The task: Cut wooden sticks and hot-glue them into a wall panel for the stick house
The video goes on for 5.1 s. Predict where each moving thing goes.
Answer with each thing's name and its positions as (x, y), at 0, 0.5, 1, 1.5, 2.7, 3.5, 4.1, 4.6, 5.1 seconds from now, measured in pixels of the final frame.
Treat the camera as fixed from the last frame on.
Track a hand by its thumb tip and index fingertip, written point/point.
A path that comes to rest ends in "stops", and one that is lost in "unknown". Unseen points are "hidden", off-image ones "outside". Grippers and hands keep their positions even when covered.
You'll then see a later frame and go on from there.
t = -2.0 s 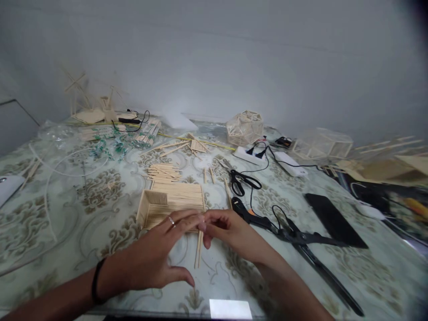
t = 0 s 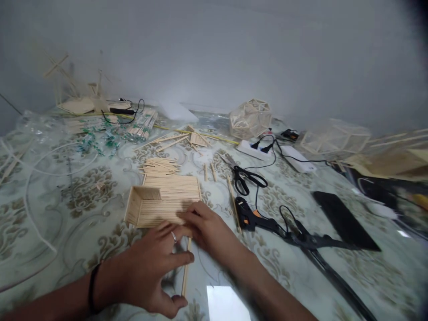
black hot glue gun: (250, 218) (250, 218) (265, 207) (262, 225) (286, 221) (303, 202) (270, 193) (260, 195) (278, 194)
left hand: (181, 303)/(193, 265) (183, 289)/(195, 248) (206, 245)/(209, 233) (248, 212)/(248, 210) (229, 202)/(228, 196) (235, 202)/(231, 195) (233, 200)/(240, 203) (226, 197)/(221, 194) (232, 196)/(226, 189)
right hand: (189, 224)/(177, 221) (265, 230)/(252, 213) (264, 220)/(258, 209) (284, 225)/(258, 210) (289, 229)/(280, 214) (278, 202)/(274, 207) (240, 200)/(242, 199) (235, 201)/(242, 202) (250, 195)/(248, 198)

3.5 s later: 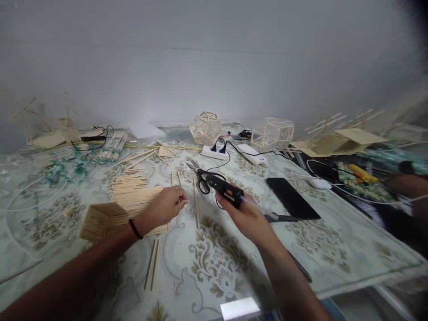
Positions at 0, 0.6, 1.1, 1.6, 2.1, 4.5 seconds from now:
black hot glue gun: (226, 190) (206, 188) (204, 191) (215, 187) (215, 188) (262, 84)
thin wooden stick: (154, 265) (154, 265) (154, 265) (154, 265) (154, 265) (150, 246)
left hand: (193, 202)/(192, 197) (184, 200)/(192, 202) (184, 199)/(182, 197) (189, 197)/(187, 192) (191, 201)/(189, 196) (147, 268)/(146, 238)
right hand: (215, 194)/(217, 199) (190, 199)/(195, 198) (189, 201)/(198, 201) (199, 193)/(202, 196) (199, 194)/(202, 197) (211, 125)/(235, 137)

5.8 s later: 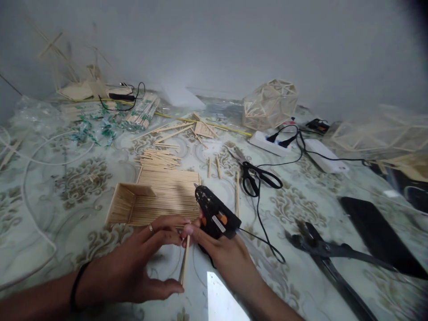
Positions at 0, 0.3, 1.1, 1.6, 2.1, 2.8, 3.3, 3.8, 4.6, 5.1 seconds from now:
black hot glue gun: (216, 215) (238, 236) (226, 260) (226, 262) (226, 259) (229, 253) (232, 250) (233, 248) (236, 243) (237, 242)
thin wooden stick: (186, 256) (182, 235) (180, 233) (180, 231) (182, 235) (185, 241) (187, 245) (187, 248) (189, 255) (188, 256)
left hand: (178, 284)/(183, 245) (180, 271)/(170, 232) (180, 270)/(167, 239) (179, 271)/(165, 241) (180, 276)/(167, 246) (180, 284)/(168, 252) (180, 287)/(168, 254) (180, 290)/(168, 257) (180, 298)/(168, 262) (179, 292)/(169, 265)
right hand: (192, 226)/(185, 233) (214, 239)/(213, 229) (202, 283)/(202, 267) (203, 283)/(200, 262) (203, 280)/(202, 250) (205, 270)/(203, 240) (205, 266)/(205, 238) (206, 259)/(206, 235) (207, 252)/(206, 229) (207, 249)/(206, 230)

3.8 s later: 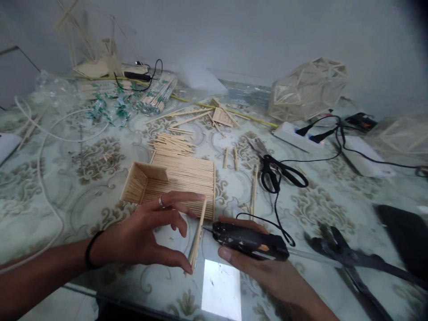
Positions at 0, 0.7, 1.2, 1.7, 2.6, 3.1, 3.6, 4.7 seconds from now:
black hot glue gun: (249, 241) (252, 236) (253, 235) (255, 232) (223, 254) (227, 255) (272, 250) (258, 254)
thin wooden stick: (199, 235) (200, 241) (200, 242) (201, 245) (185, 215) (183, 214) (193, 231) (195, 234)
thin wooden stick: (191, 251) (191, 251) (191, 251) (191, 251) (191, 251) (193, 261) (201, 239) (186, 238)
left hand: (191, 273)/(180, 240) (189, 281)/(179, 245) (190, 275)/(181, 248) (189, 283)/(182, 251) (185, 254)/(169, 227) (183, 248)/(164, 227) (191, 280)/(175, 236) (191, 282)/(176, 237)
right hand: (218, 248)/(218, 224) (220, 241)/(218, 219) (220, 238)/(218, 219) (220, 233)/(217, 219) (192, 265)/(205, 234) (197, 272)/(208, 225) (194, 257)/(218, 224) (184, 269)/(224, 236)

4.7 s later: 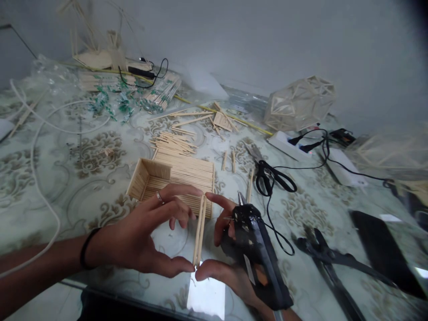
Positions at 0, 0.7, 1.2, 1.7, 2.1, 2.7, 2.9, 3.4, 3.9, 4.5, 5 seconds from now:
black hot glue gun: (257, 250) (254, 246) (252, 246) (253, 246) (252, 248) (253, 247) (252, 247) (250, 245) stops
left hand: (194, 275)/(182, 232) (189, 272)/(187, 227) (191, 267)/(189, 225) (191, 273)/(191, 226) (192, 274)/(188, 229) (193, 266)/(184, 230) (193, 266)/(183, 230) (193, 271)/(184, 231) (193, 264)/(182, 231) (191, 266)/(182, 230) (191, 267)/(182, 230)
right hand: (187, 263)/(225, 233) (188, 264)/(222, 233) (188, 262)/(208, 203) (192, 260)/(214, 223) (190, 260)/(224, 234) (190, 259)/(211, 211) (192, 262)/(215, 220) (191, 270)/(208, 204) (191, 262)/(212, 216) (193, 268)/(213, 218) (193, 265)/(211, 214)

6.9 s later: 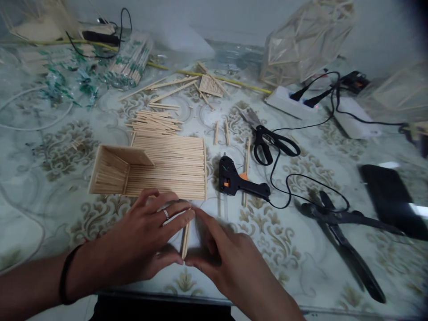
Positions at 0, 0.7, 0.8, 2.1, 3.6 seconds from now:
thin wooden stick: (184, 239) (185, 238) (185, 237) (185, 237) (181, 224)
thin wooden stick: (187, 239) (187, 239) (187, 238) (188, 238) (184, 224)
left hand: (184, 250)/(194, 216) (181, 249)/(196, 217) (181, 248)/(196, 216) (182, 248)/(196, 215) (173, 246)/(176, 207)
right hand: (191, 259)/(190, 208) (192, 259)/(190, 208) (191, 259)/(190, 207) (194, 244)/(188, 211) (255, 190)/(254, 180)

